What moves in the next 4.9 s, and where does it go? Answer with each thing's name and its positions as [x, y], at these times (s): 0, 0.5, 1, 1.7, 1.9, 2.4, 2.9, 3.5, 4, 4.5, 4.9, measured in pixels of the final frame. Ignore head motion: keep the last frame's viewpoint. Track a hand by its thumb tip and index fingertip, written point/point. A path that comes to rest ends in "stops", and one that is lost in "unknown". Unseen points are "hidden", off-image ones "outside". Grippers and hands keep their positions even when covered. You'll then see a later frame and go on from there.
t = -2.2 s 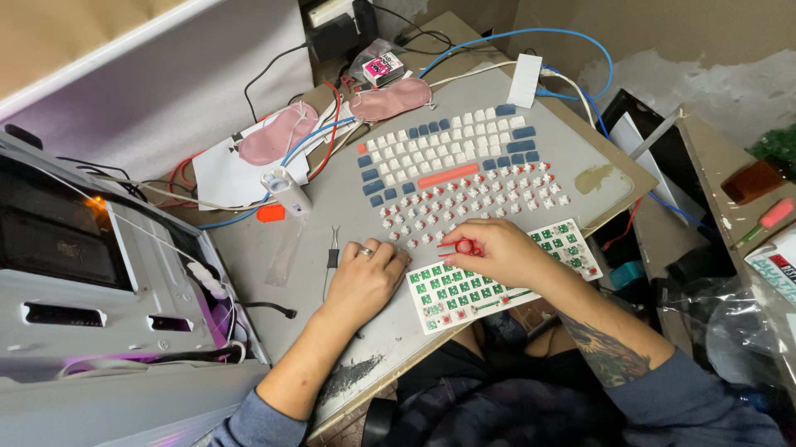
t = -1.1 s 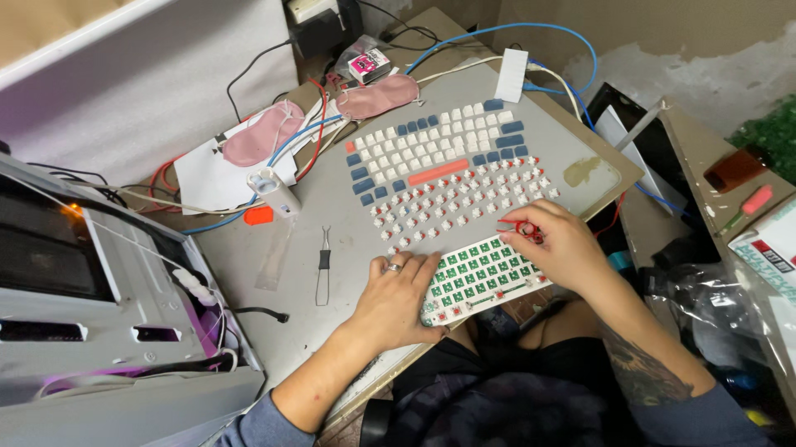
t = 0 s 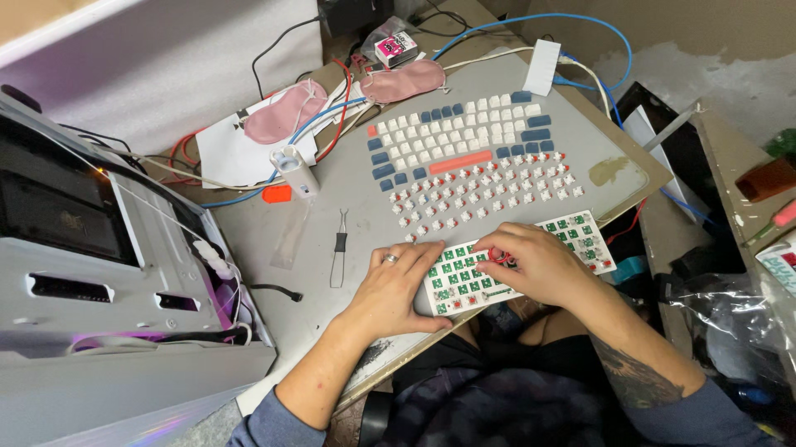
red switch puller: [500, 257] [504, 258] [486, 272] [462, 291] [484, 296] [481, 299] hidden hidden hidden hidden hidden
white keyboard base with green sockets: [516, 263] [517, 262] [513, 262] [515, 260] [516, 260] [525, 258] [546, 251] stops
white and red key switch: [456, 303] [456, 303] [456, 303] [456, 303] [456, 303] [456, 303] [456, 303] [490, 287] [485, 288] hidden hidden
left hand: [446, 330]/[439, 244] [443, 328]/[434, 242] [444, 325]/[434, 243] [445, 322]/[437, 243] [447, 318]/[440, 241] [455, 315]/[450, 239] [473, 305]/[471, 233] stops
right hand: [481, 269]/[479, 250] [486, 271]/[485, 252] [462, 314]/[466, 297] [465, 307]/[472, 287] [476, 306]/[480, 286] [479, 307]/[484, 291] [496, 300]/[499, 284] [494, 301]/[497, 285] [493, 299]/[495, 284] [490, 299]/[490, 285] [489, 293]/[489, 283]

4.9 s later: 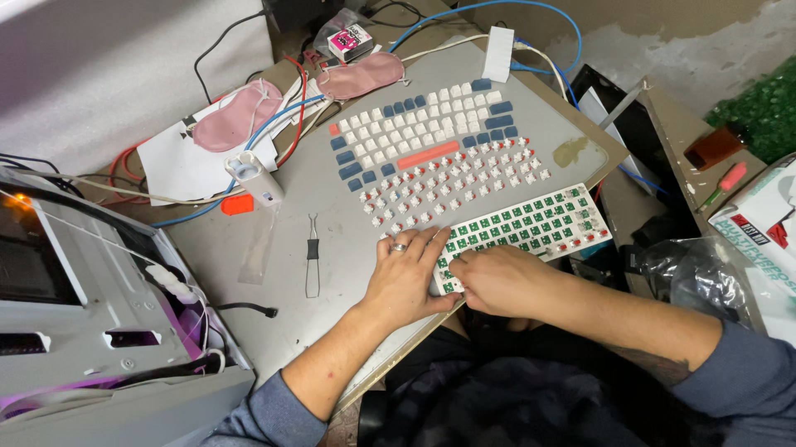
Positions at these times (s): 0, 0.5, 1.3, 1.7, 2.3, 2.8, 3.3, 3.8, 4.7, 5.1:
red switch puller: hidden hidden hidden hidden [470, 284] [472, 288] [478, 223] [441, 228] [430, 226] [440, 221]
white and red key switch: hidden hidden hidden hidden [460, 287] [460, 288] [457, 227] [419, 232] [401, 230] [387, 219]
left hand: [454, 302]/[445, 229] [454, 302]/[444, 228] [454, 303]/[445, 230] [455, 301]/[445, 227] [455, 305]/[442, 227] [457, 306]/[444, 228] [449, 313]/[432, 240] [449, 319]/[427, 245] [406, 245]/[402, 232] [391, 233]/[381, 223]
right hand: [471, 288]/[470, 277] [473, 293]/[469, 280] [474, 288]/[471, 276] [471, 291]/[472, 279] [471, 290]/[474, 279] [469, 295]/[474, 282] [465, 236]/[464, 220] [434, 242]/[427, 227] [418, 245]/[414, 227] [425, 239]/[423, 224]

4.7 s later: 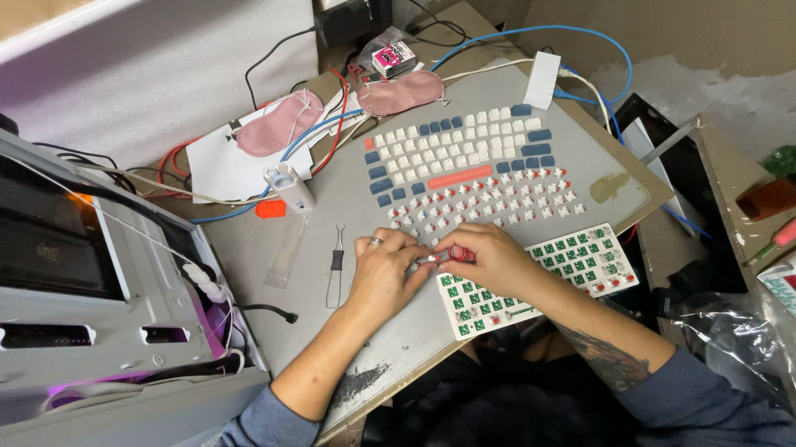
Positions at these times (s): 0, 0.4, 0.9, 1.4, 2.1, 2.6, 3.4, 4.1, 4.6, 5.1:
red switch puller: [456, 253] [467, 249] [466, 252] [458, 252] [453, 255] [495, 253] [531, 305] [519, 312] [562, 289] [541, 298]
white keyboard base with green sockets: [537, 281] [537, 281] [537, 281] [537, 281] [537, 281] [537, 281] [549, 278] [552, 273] [577, 259] [575, 261]
white and red key switch: [428, 258] [415, 249] [414, 258] [414, 267] stops
left hand: [431, 270]/[428, 257] [417, 258]/[408, 246] [426, 271]/[415, 262] [416, 277]/[409, 264] [405, 261]/[402, 252] [451, 285]/[451, 253] [483, 345]/[463, 263] [486, 328]/[470, 254] [512, 310]/[498, 245] [509, 317]/[494, 243]
right hand: [443, 271]/[440, 252] [450, 266]/[449, 250] [451, 268]/[452, 251] [444, 264]/[449, 246] [439, 268]/[441, 250] [479, 264]/[479, 246] [520, 313]/[522, 296] [516, 325]/[515, 304] [560, 301]/[560, 280] [540, 311]/[540, 293]

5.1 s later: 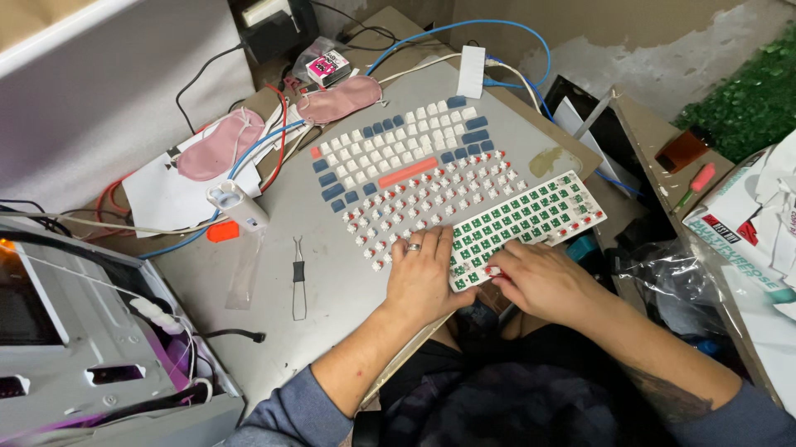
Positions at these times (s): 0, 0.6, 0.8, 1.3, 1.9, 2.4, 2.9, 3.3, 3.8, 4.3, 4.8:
red switch puller: [496, 271] hidden hidden hidden hidden hidden [490, 273] [505, 223] [489, 219] [465, 220] [449, 228]
white and red key switch: [489, 272] [484, 270] [484, 270] [485, 270] [485, 271] [484, 271] [483, 272] [489, 224] [467, 221] [437, 223] [412, 233]
left hand: [471, 294]/[446, 226] [471, 297]/[444, 228] [470, 296]/[443, 227] [472, 294]/[444, 225] [478, 291]/[445, 222] [475, 291]/[444, 224] [477, 292]/[445, 223] [473, 292]/[440, 224] [475, 304]/[437, 240] [436, 236]/[436, 216] [410, 242]/[411, 230]
right hand: [497, 283]/[495, 267] [491, 280]/[492, 262] [490, 281]/[489, 266] [495, 280]/[494, 266] [492, 281]/[494, 268] [487, 282]/[493, 271] [487, 282]/[495, 269] [494, 237]/[498, 220] [474, 233]/[479, 218] [448, 236]/[451, 219] [433, 250]/[435, 238]

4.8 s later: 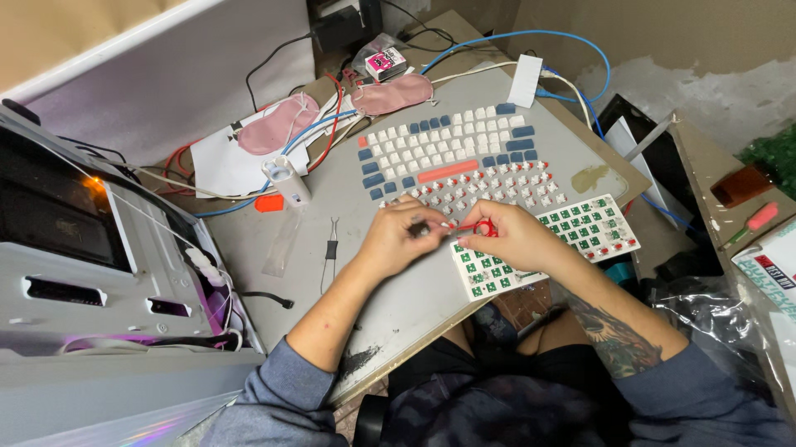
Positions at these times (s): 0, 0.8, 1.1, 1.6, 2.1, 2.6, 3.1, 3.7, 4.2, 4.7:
red switch puller: [481, 228] [498, 237] [502, 239] [594, 254] [569, 263] [557, 263] [550, 264] [554, 263] [557, 263] [613, 228]
white and red key switch: [445, 226] [422, 243] stops
white and red key switch: hidden hidden hidden [551, 261] [551, 261] [551, 261] hidden hidden [551, 261] [589, 228]
left hand: [442, 233]/[445, 223] [424, 263]/[416, 246] [419, 256]/[416, 246] [513, 256]/[501, 250] [525, 285]/[524, 209] [523, 286]/[521, 207] [521, 286]/[522, 211] [521, 286]/[523, 210] [527, 288]/[514, 215] [524, 288]/[512, 214]
right hand: [463, 246]/[467, 236] [478, 253]/[483, 242] [482, 255]/[486, 243] [574, 265]/[582, 250] [562, 273]/[565, 257] [557, 274]/[561, 260] [555, 274]/[550, 258] [556, 272]/[559, 261] [559, 273]/[566, 261] [595, 244]/[607, 223]

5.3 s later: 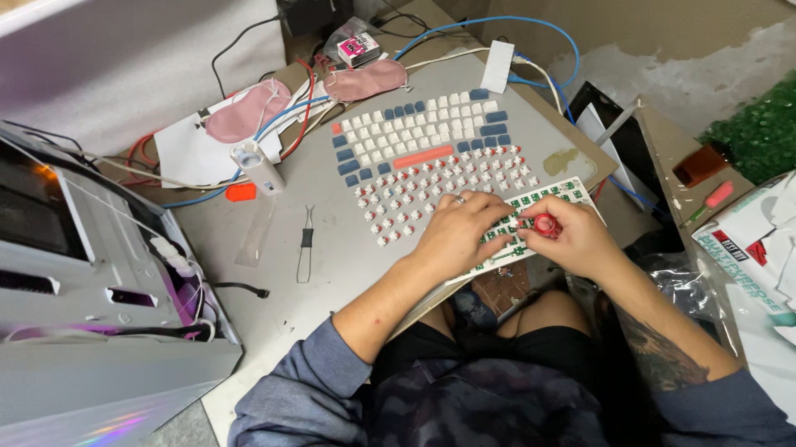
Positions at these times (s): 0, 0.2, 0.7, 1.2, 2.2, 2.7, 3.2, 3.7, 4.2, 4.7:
red switch puller: [545, 225] [516, 218] [476, 205] [481, 218] [487, 217] [484, 220] [557, 201] [597, 225] [587, 232] [578, 226]
white keyboard base with green sockets: [516, 232] [516, 232] [516, 232] [516, 232] [516, 232] [516, 232] [516, 232] [523, 219] stops
white and red key switch: [524, 223] [488, 218] [444, 203] hidden hidden [427, 216] stops
left hand: [508, 242]/[512, 212] [483, 230]/[482, 218] [442, 211]/[440, 205] [432, 219]/[427, 218] [426, 221]/[435, 219] [420, 214]/[424, 211] [482, 228]/[479, 191] [542, 262]/[536, 174] [542, 253]/[538, 172] [540, 253]/[543, 172]
right hand: [521, 234]/[527, 221] [496, 231]/[502, 216] [457, 220]/[449, 203] [466, 233]/[462, 220] [469, 232]/[464, 219] [467, 236]/[462, 222] [539, 214]/[536, 197] [588, 236]/[585, 215] [581, 238]/[578, 223] [577, 234]/[578, 222]

